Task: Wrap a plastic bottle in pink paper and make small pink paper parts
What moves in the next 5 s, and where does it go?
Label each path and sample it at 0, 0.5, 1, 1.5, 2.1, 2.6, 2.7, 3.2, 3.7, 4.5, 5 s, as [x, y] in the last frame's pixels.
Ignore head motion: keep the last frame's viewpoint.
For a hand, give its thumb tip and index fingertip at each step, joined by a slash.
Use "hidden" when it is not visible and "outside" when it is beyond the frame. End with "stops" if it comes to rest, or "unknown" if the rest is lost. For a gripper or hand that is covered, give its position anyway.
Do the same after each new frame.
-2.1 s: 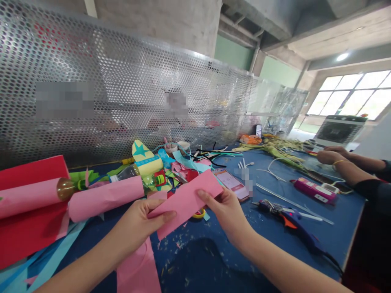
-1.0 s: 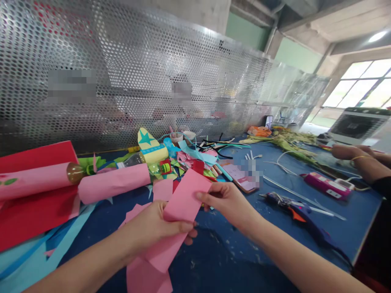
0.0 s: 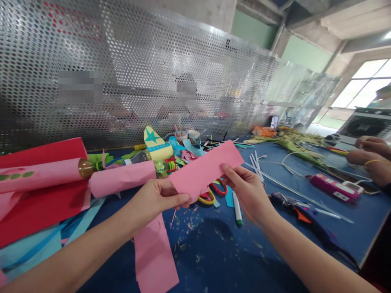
pink paper strip: [205, 172] [203, 208] [183, 186] [175, 207] [162, 201] [175, 219] [177, 217] [174, 206] [176, 208] [169, 203] [161, 186]
yellow-handled scissors: [205, 196] [205, 196] [205, 196] [205, 196] [205, 196] [205, 196] [205, 196] [205, 196] [205, 196] [205, 196] [199, 185]
left hand: [194, 199]/[194, 198] [192, 188]/[196, 198] [184, 182]/[186, 183] [180, 178]/[180, 180] [165, 162]/[164, 164] [172, 172]/[169, 178] [170, 170]/[167, 176] [179, 183]/[178, 185] [175, 182]/[181, 182] [169, 178]/[178, 178] [157, 166]/[161, 165]
right hand: [221, 165]/[219, 174] [209, 177]/[210, 184] [189, 204]/[199, 208] [186, 217]/[191, 219] [187, 212]/[194, 219] [182, 218]/[197, 232] [184, 213]/[195, 229] [206, 187]/[204, 185] [197, 198]/[193, 189] [188, 209]/[184, 188] [204, 192]/[207, 183]

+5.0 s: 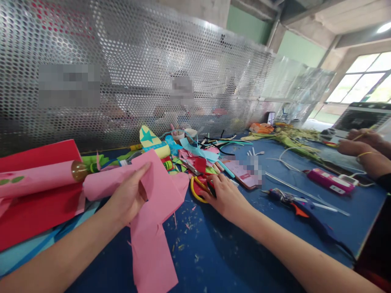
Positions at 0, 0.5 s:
pink paper strip: [158, 186] [168, 187]
yellow-handled scissors: [197, 184] [213, 173]
left hand: [153, 167]/[157, 165] [168, 176]/[166, 171]
right hand: [202, 191]/[205, 181] [207, 178]/[216, 184]

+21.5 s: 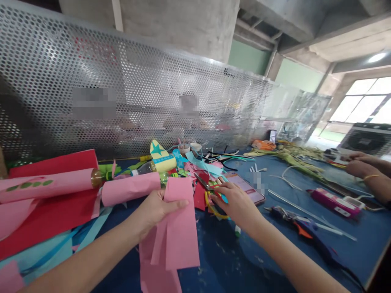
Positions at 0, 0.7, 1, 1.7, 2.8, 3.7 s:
pink paper strip: [181, 222] [209, 205] [206, 207] [194, 211] [203, 203] [204, 207]
pink paper strip: [160, 236] [185, 210] [179, 196] stops
yellow-handled scissors: [210, 198] hidden hidden [207, 188] stops
left hand: [192, 202]/[190, 195] [182, 201]/[179, 188] [184, 189]/[182, 176] [196, 203]/[195, 202] [201, 210]/[192, 225] [198, 211]/[186, 224]
right hand: [210, 199]/[209, 199] [209, 206]/[206, 191] [208, 205]/[206, 179] [205, 222]/[199, 217] [207, 197]/[213, 201] [211, 194]/[217, 201]

